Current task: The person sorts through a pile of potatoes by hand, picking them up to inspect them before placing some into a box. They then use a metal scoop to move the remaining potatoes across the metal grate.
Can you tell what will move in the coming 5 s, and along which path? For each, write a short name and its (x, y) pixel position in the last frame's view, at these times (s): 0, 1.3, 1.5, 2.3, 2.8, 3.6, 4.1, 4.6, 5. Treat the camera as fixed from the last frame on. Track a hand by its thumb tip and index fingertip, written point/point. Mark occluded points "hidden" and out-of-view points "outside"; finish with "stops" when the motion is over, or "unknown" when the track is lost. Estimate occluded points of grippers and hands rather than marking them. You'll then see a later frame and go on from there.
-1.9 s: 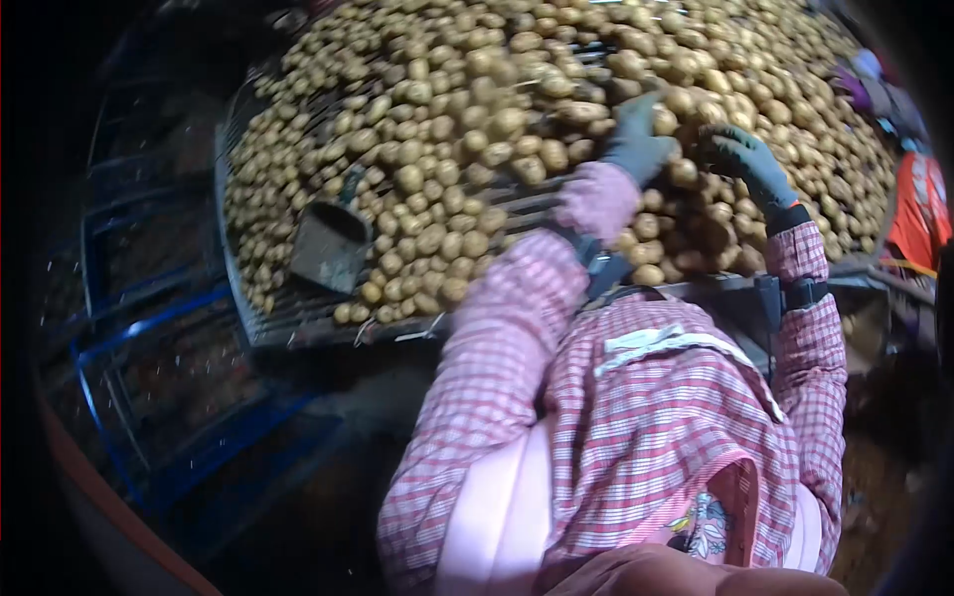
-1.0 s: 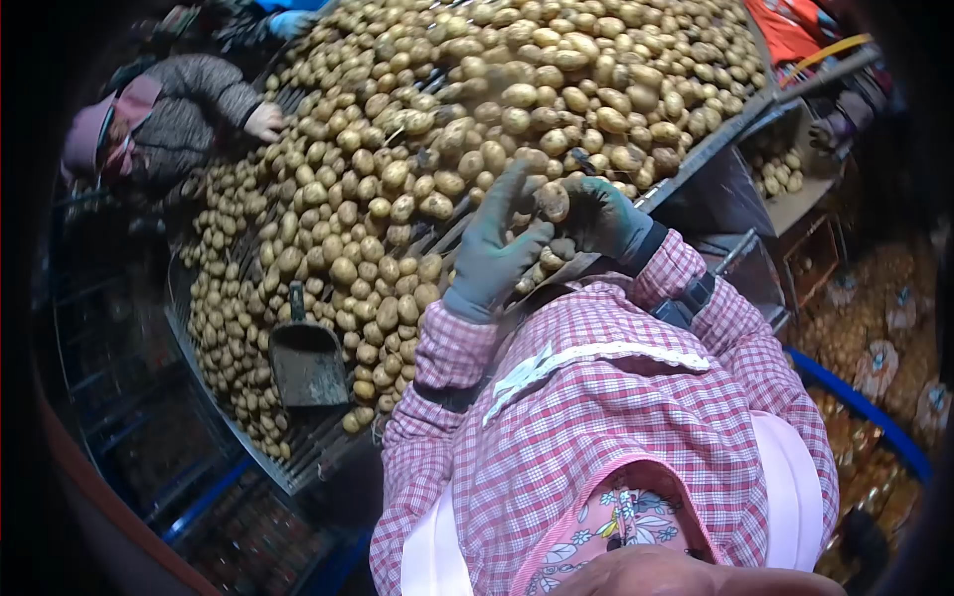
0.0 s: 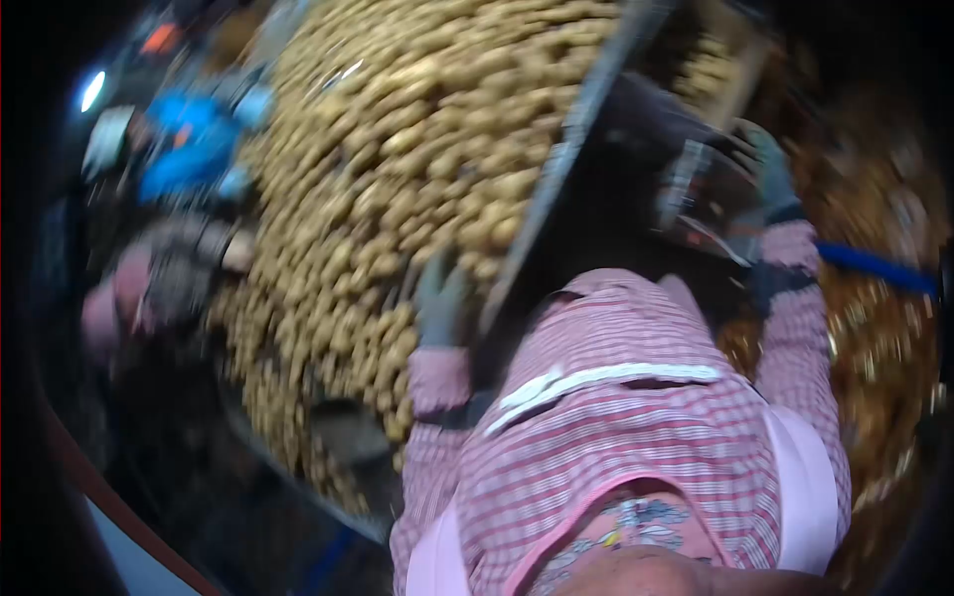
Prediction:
metal scoop with green handle: (350, 435) (350, 435) (350, 435) (344, 413) (319, 397) (417, 276) (406, 354) (336, 468) (368, 525)
oval potato: hidden hidden hidden (376, 343) (408, 281) hidden hidden hidden hidden
left hand: (466, 269)/(454, 244) (366, 302)/(333, 290) (343, 339)/(329, 338) (315, 418)/(310, 411) (291, 406)/(283, 400) (378, 265)/(373, 246) (363, 343)/(348, 325) (341, 494)/(341, 480) (365, 533)/(366, 525)
right hand: (751, 132)/(735, 123) (395, 308)/(393, 300) (359, 285)/(363, 281) (373, 351)/(359, 346) (392, 281)/(382, 270) (662, 59)/(651, 47) (451, 319)/(436, 305) (370, 451)/(374, 448) (379, 532)/(382, 531)

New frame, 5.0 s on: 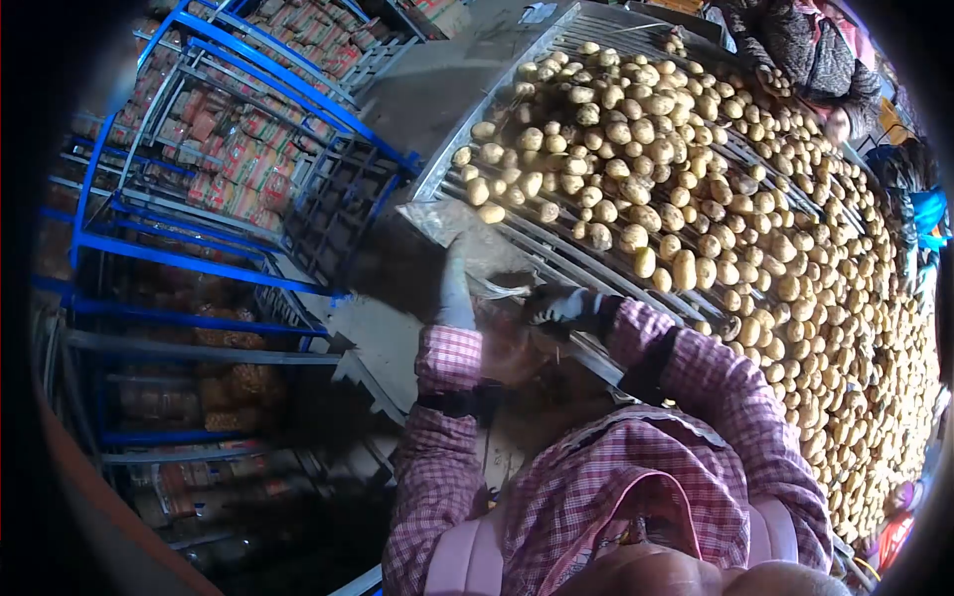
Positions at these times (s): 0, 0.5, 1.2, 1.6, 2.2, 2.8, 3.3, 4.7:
metal scoop with green handle: (480, 250) (488, 201) (616, 184) (756, 223) (883, 312) (561, 166) (464, 181) (806, 198)
left hand: (462, 241)/(463, 233) (479, 171)/(483, 166) (635, 151)/(636, 152) (777, 206)/(770, 203) (905, 296)/(892, 267) (555, 176)/(537, 172) (449, 169)/(449, 171) (825, 200)/(799, 154)
right hand: (525, 319)/(514, 315) (521, 264)/(519, 262) (618, 237)/(617, 238) (740, 278)/(727, 289) (853, 346)/(848, 344) (595, 252)/(590, 254) (482, 232)/(483, 241) (779, 247)/(777, 245)

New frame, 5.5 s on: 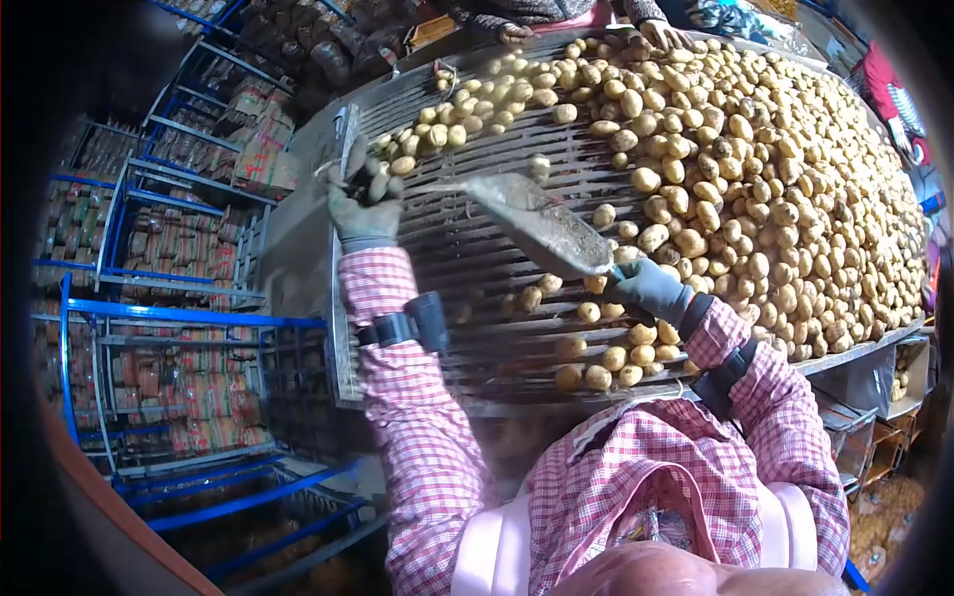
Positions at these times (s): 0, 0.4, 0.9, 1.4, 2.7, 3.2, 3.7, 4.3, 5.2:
metal scoop with green handle: (540, 223) (522, 290) (408, 264) (348, 241) (451, 320) (547, 276) (611, 310) (567, 377) (597, 372)
white string: (391, 182) (260, 283) (281, 289) (256, 285) hidden (429, 211) stops
left hand: (326, 164)/(359, 140) (224, 306)/(236, 316) (233, 350)/(240, 352) (191, 366)/(197, 358) (314, 380)/(308, 383) (415, 376)/(402, 367) (536, 389)/(514, 376) (535, 380)/(512, 371) (559, 347)/(557, 342)
right hand: (612, 295)/(615, 295) (605, 332)/(608, 331) (466, 291)/(468, 294) (388, 264)/(396, 266) (514, 364)/(506, 355) (627, 343)/(624, 340) (691, 360)/(685, 362) (659, 385)/(652, 383) (667, 379)/(662, 370)

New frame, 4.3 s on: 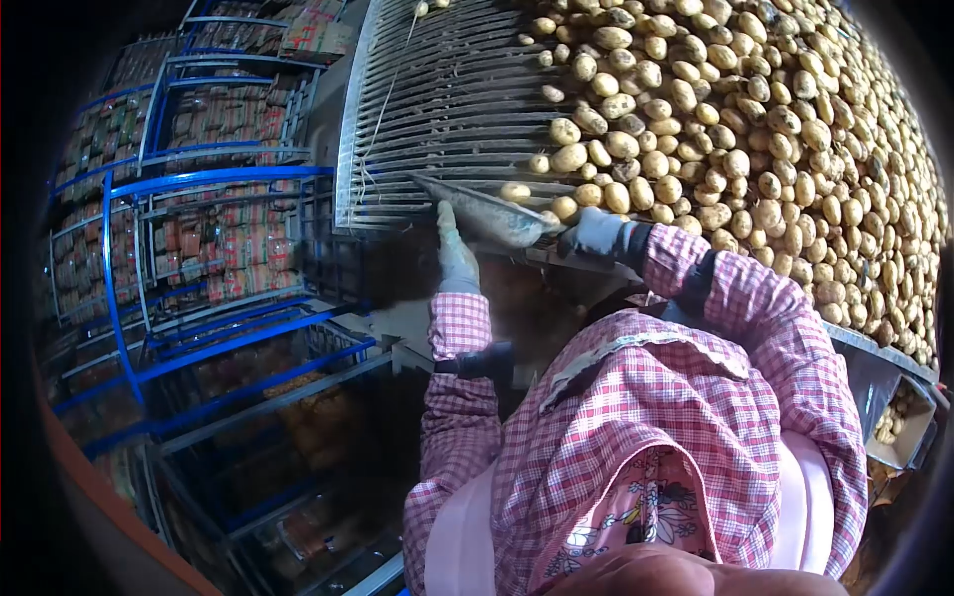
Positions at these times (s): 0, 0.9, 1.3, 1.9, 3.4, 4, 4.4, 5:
metal scoop with green handle: (489, 216) (526, 218) (576, 153) (746, 82) (478, 188) (472, 179) stops
yellow potato: hidden hidden hidden hidden (526, 107) (621, 116) (632, 191) hidden
yellow potato: hidden hidden hidden hidden hidden hidden (771, 267) (867, 386)
left hand: (441, 207)/(443, 203) (477, 184)/(488, 184) (552, 106)/(568, 100) (755, 28)/(751, 29) (449, 174)/(442, 160) (632, 123)/(635, 101) (641, 209)/(639, 169) (756, 157)/(745, 123)
right hand: (572, 244)/(570, 242) (582, 240)/(589, 234) (629, 215)/(627, 217) (765, 165)/(764, 175) (630, 215)/(618, 202) (711, 161)/(684, 166) (766, 244)/(758, 236) (886, 370)/(872, 357)

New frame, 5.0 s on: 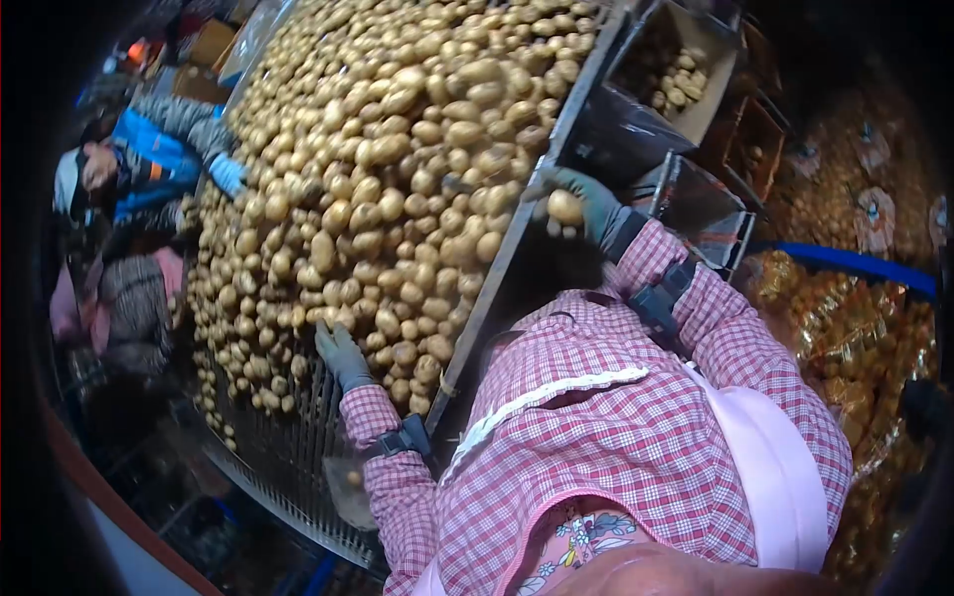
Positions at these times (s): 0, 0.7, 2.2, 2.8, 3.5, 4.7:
yellow potato: (565, 207) (737, 192) (753, 114) hidden hidden hidden
left hand: (339, 323)/(316, 318) (335, 297)/(318, 307) (332, 302)/(313, 315) (329, 292)/(313, 307) (358, 161)/(340, 151) (398, 251)/(384, 242)
right hand: (548, 169)/(530, 199) (745, 174)/(729, 168) (756, 94)/(753, 100) (628, 34)/(609, 34) (443, 95)/(446, 85) (393, 216)/(377, 196)

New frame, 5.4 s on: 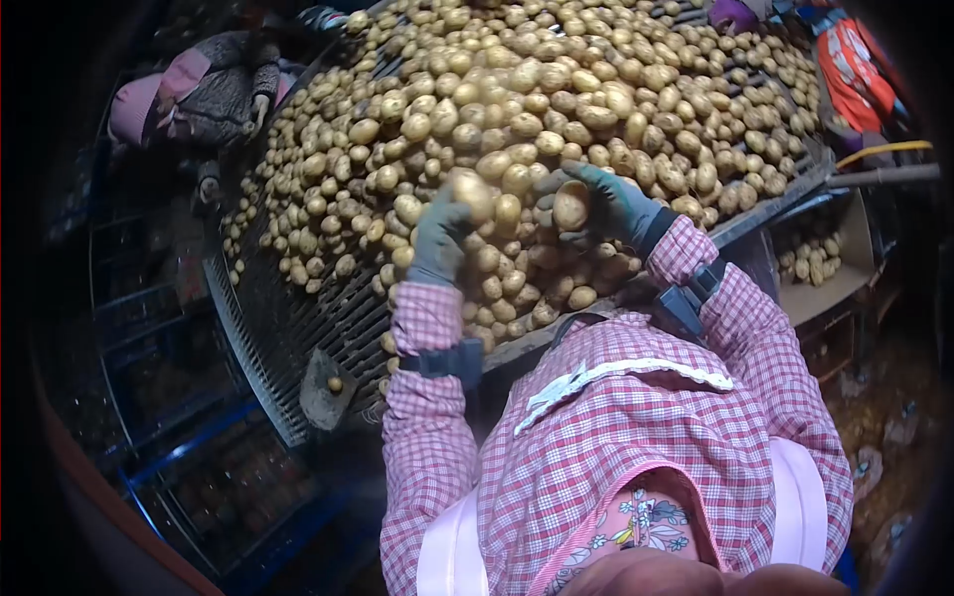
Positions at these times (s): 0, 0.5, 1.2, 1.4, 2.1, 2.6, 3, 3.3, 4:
large oval potato: (471, 195) (685, 241) (798, 369) (788, 371) (795, 354) (840, 345) hidden hidden hidden
large oval potato: (571, 206) (689, 278) (789, 391) (781, 393) (794, 379) (832, 367) hidden hidden hidden
left hand: (465, 206)/(475, 175) (672, 254)/(679, 221) (578, 146)/(576, 123) (572, 144)/(571, 122) (570, 143)/(570, 121) (571, 142)/(570, 121) (566, 136)/(565, 120) (571, 149)/(568, 132) (541, 167)/(540, 148)
right hand: (568, 163)/(543, 186) (693, 239)/(669, 240) (808, 376)/(800, 363) (798, 376)/(789, 369) (812, 357)/(795, 351) (849, 349)/(838, 343) (855, 309)/(847, 293) (832, 242)/(815, 227) (679, 90)/(676, 85)

